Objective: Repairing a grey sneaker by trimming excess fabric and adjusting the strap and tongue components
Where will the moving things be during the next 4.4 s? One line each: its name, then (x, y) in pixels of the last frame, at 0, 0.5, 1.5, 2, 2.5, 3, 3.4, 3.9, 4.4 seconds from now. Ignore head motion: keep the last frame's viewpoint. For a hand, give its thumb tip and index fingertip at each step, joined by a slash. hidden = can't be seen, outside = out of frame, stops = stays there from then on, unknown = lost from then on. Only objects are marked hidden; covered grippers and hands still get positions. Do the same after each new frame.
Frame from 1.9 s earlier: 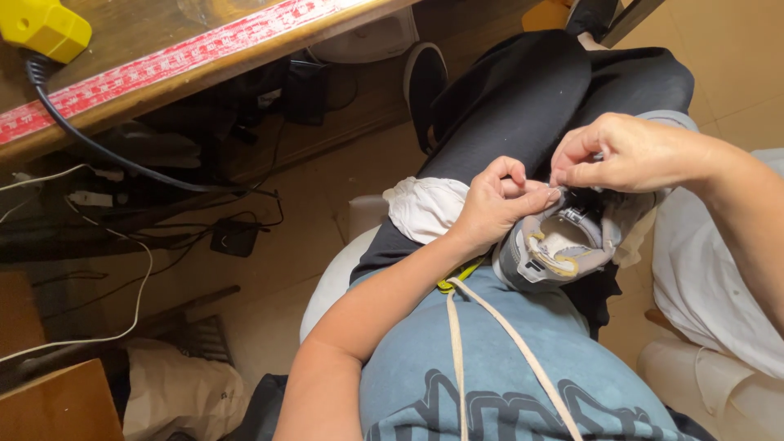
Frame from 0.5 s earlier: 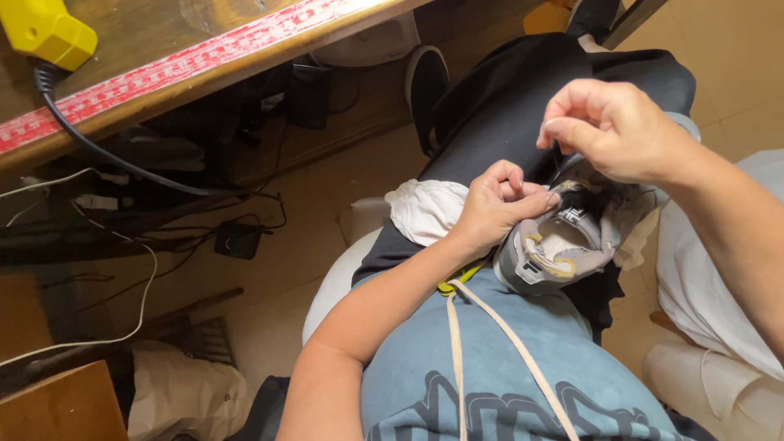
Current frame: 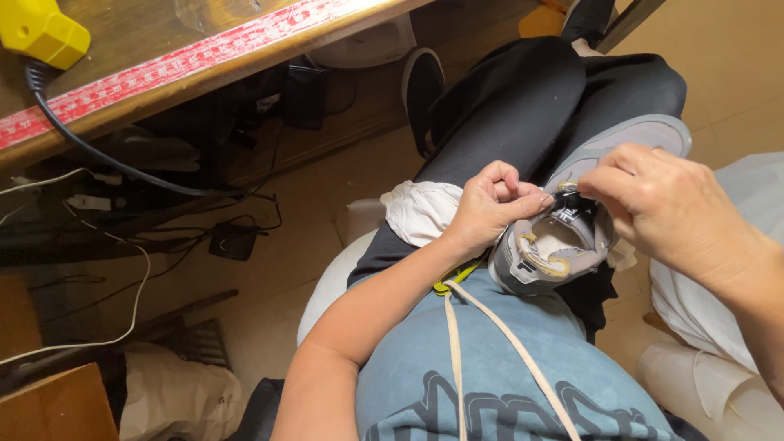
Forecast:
grey sneaker: (586, 202) (583, 212) (595, 203) (582, 202) (555, 207) (564, 192) stops
yellow-green thread snips: (456, 277) (456, 277) (456, 277) (456, 277) (456, 277) (456, 277) (448, 273) (547, 269) (654, 264)
sewing needle with thread: (571, 189) (550, 185) hidden hidden hidden (461, 122) hidden hidden hidden
left hand: (544, 201)/(510, 190) (545, 202)/(515, 190) (563, 208)/(565, 193) (539, 189)/(541, 199) (500, 170)/(503, 186) (444, 132)/(445, 138) (457, 170)/(456, 180) (455, 158)/(461, 178) (447, 160)/(451, 180)
right hand: (612, 198)/(589, 190) (559, 182)/(546, 174) (733, 175)/(721, 184) (647, 112)/(655, 117) (567, 132)/(573, 129) (563, 277)/(546, 254) (458, 302)/(455, 305) (451, 296)/(456, 283) (680, 268)/(628, 237)

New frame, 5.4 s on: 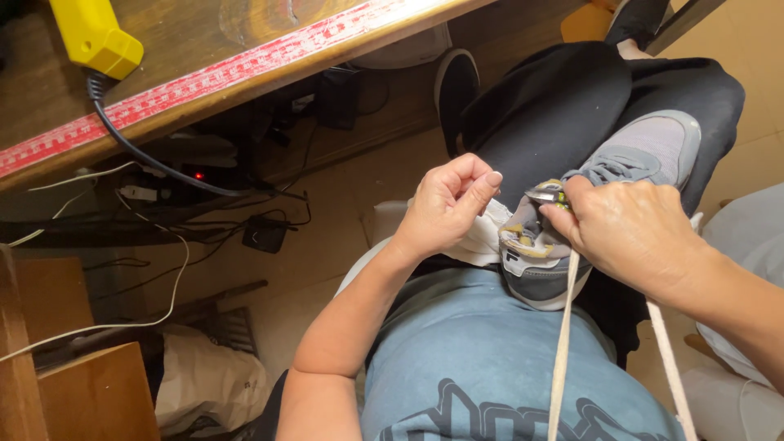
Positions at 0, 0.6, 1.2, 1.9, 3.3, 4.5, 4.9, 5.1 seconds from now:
grey sneaker: (600, 190) (600, 190) (600, 190) (600, 190) (733, 196) (672, 171) (744, 228) (740, 240)
yellow-green thread snips: (551, 195) (587, 318) stops
left hand: (499, 178)/(491, 196) (535, 210)/(542, 207) (547, 163)/(534, 184) outside (643, 170)/(634, 179) (577, 204)/(556, 221) (632, 171)/(629, 184) (646, 204)/(650, 192)
right hand: (549, 212)/(588, 203) (589, 249)/(598, 209) (561, 171)/(556, 159) (631, 97)/(641, 71) (629, 270)/(646, 291) (655, 255)/(664, 253) outside outside

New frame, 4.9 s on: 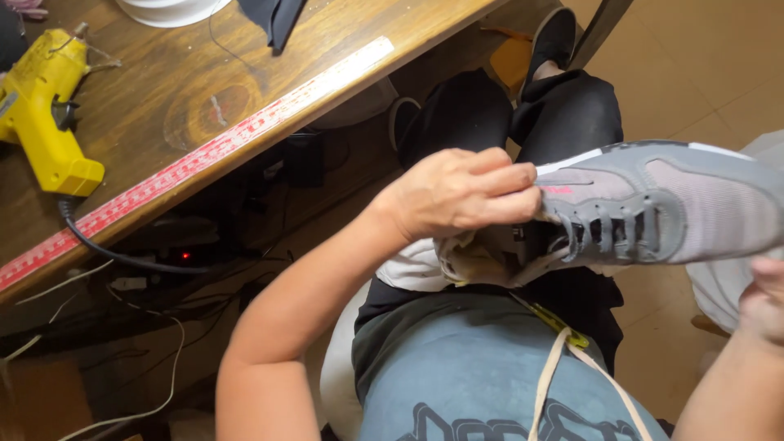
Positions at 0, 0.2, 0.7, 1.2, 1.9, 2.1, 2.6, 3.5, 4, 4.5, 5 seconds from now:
grey sneaker: (612, 214) (630, 223) (612, 231) (598, 260) (563, 246) (562, 232) (541, 217) (681, 131) outside outside outside
left hand: (521, 184)/(524, 195) (531, 210)/(537, 199) (527, 223)/(518, 226) (496, 188)/(489, 199) (494, 205)/(489, 209) (504, 221)/(504, 224) (518, 222)/(480, 231) (728, 35)/(643, 60) unknown
right hand: (771, 276)/(774, 169) (778, 260)/(765, 157) (740, 256)/(689, 179) (689, 266)/(627, 217) (659, 229)/(601, 212) (635, 244)/(589, 241) (604, 270)/(560, 210) (778, 190)/(716, 173) outside outside outside

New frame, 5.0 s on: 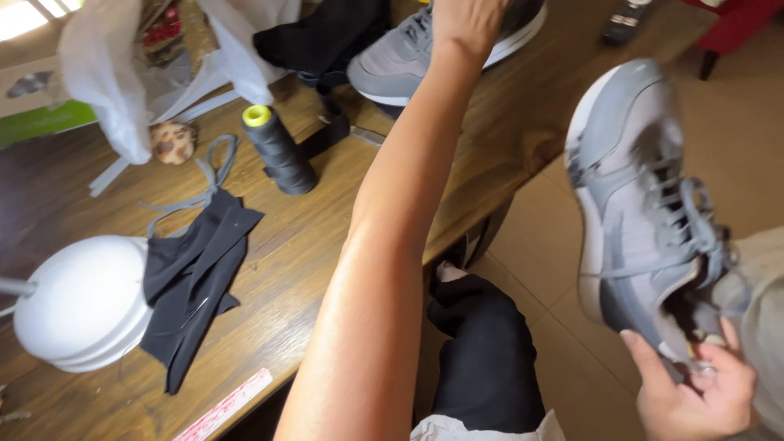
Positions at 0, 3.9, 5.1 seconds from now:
grey sneaker: (649, 214) outside outside
large metal scissors: (374, 137) outside outside
knotted grey shoelace piece: (698, 243) outside outside
left hand: (617, 35)/(583, 8) outside outside
right hand: (631, 335)/(701, 350) outside outside

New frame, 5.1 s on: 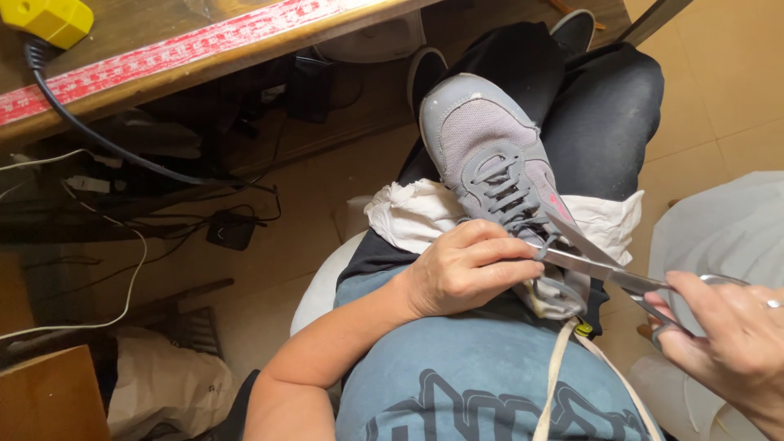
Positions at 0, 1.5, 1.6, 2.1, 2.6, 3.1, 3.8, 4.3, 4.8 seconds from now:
grey sneaker: (505, 190) (510, 187) (510, 188) (511, 187) (511, 188) (511, 192) (510, 193) (505, 201) (516, 205)
large metal scissors: (637, 284) (678, 324) (667, 337) (651, 321) (596, 266) (583, 261) (575, 264) (570, 258) hidden
knotted grey shoelace piece: (551, 276) (558, 253) (557, 255) (539, 233) (587, 241) (610, 246) (598, 225) (601, 212) (437, 136)
left hand: (520, 272)/(536, 266) (491, 247)/(517, 248) (502, 247)/(510, 253) (512, 245)/(517, 232) (564, 252)/(535, 230) (584, 253)/(554, 235) (571, 239)/(535, 221) (577, 233)/(539, 215) (453, 163)/(452, 162)
right hand: (671, 291)/(670, 282) (697, 373)/(703, 329) (692, 383)/(690, 357) (675, 364)/(676, 335) (616, 304)/(618, 260) (601, 316)/(603, 267) (588, 319)/(592, 273) (593, 312)/(609, 275) unknown

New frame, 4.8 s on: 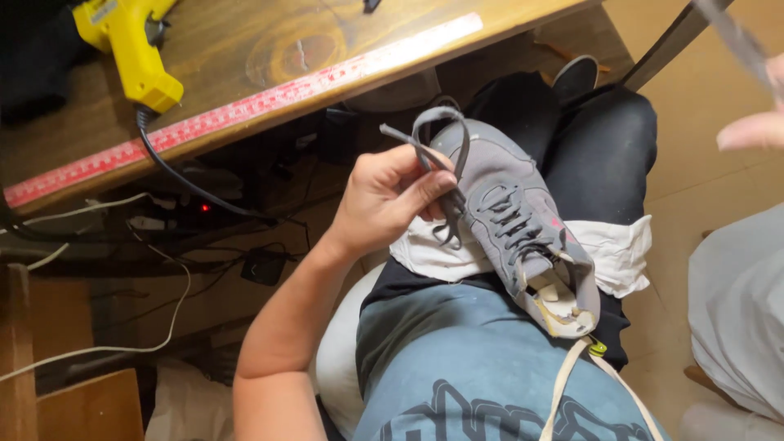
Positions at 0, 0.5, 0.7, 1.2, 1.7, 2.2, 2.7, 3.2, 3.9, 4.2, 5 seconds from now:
grey sneaker: (517, 223) (517, 223) (517, 223) (517, 223) (507, 202) (582, 220) (575, 200) stops
knotted grey shoelace piece: (439, 159) (495, 128) (534, 130) (729, 338) outside hidden hidden hidden hidden hidden hidden
left hand: (452, 179)/(453, 180) (508, 139)/(511, 131) (540, 139)/(539, 129) (556, 315)/(540, 280) (528, 275)/(500, 271) (521, 232)/(531, 218) (526, 213)/(527, 210) (526, 218)/(527, 211) (517, 209)/(518, 206) (514, 212)/(516, 205) (524, 223)/(523, 216)

